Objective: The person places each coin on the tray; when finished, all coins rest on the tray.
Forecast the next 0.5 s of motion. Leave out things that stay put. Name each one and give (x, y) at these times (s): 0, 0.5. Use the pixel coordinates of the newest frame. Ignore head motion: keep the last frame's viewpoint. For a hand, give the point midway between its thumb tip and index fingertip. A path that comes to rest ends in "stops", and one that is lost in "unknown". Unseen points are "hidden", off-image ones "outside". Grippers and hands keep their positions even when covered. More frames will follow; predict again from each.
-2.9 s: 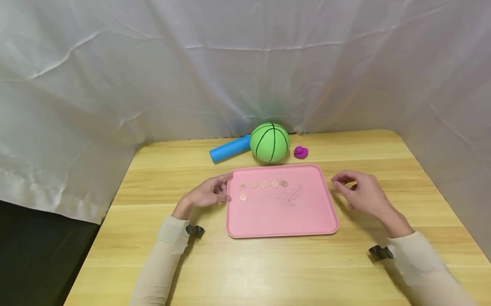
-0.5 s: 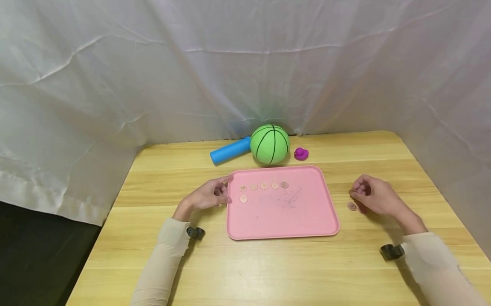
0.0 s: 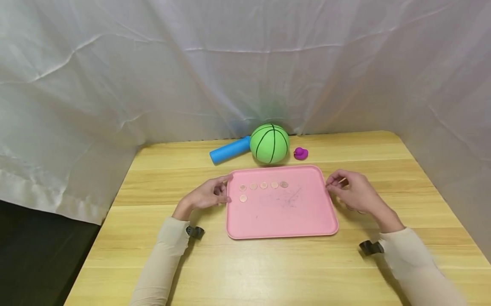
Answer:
copper coin: (328, 186) (296, 190)
right hand: (329, 187) (298, 191)

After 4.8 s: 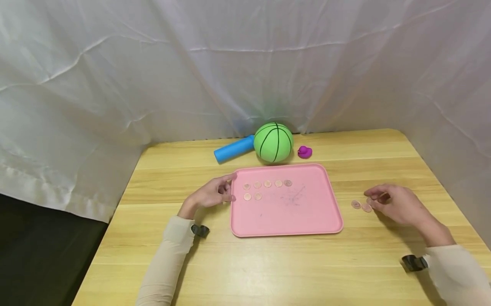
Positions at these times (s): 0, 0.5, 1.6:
copper coin: (370, 201) (370, 199) (315, 185)
right hand: (369, 199) (370, 199) (317, 185)

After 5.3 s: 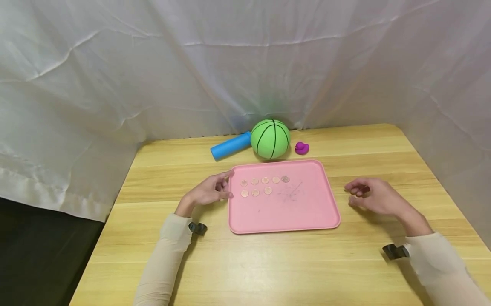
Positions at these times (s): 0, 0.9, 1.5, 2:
copper coin: (352, 201) (350, 198) (320, 187) (297, 191)
right hand: (348, 196) (346, 196) (320, 185) (298, 187)

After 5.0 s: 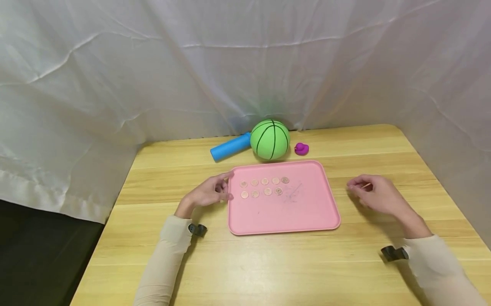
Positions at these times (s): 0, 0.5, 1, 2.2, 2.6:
copper coin: hidden (364, 203) (363, 202) (332, 191) (311, 183)
right hand: (349, 187) (362, 197) (363, 203) (334, 192) (314, 184)

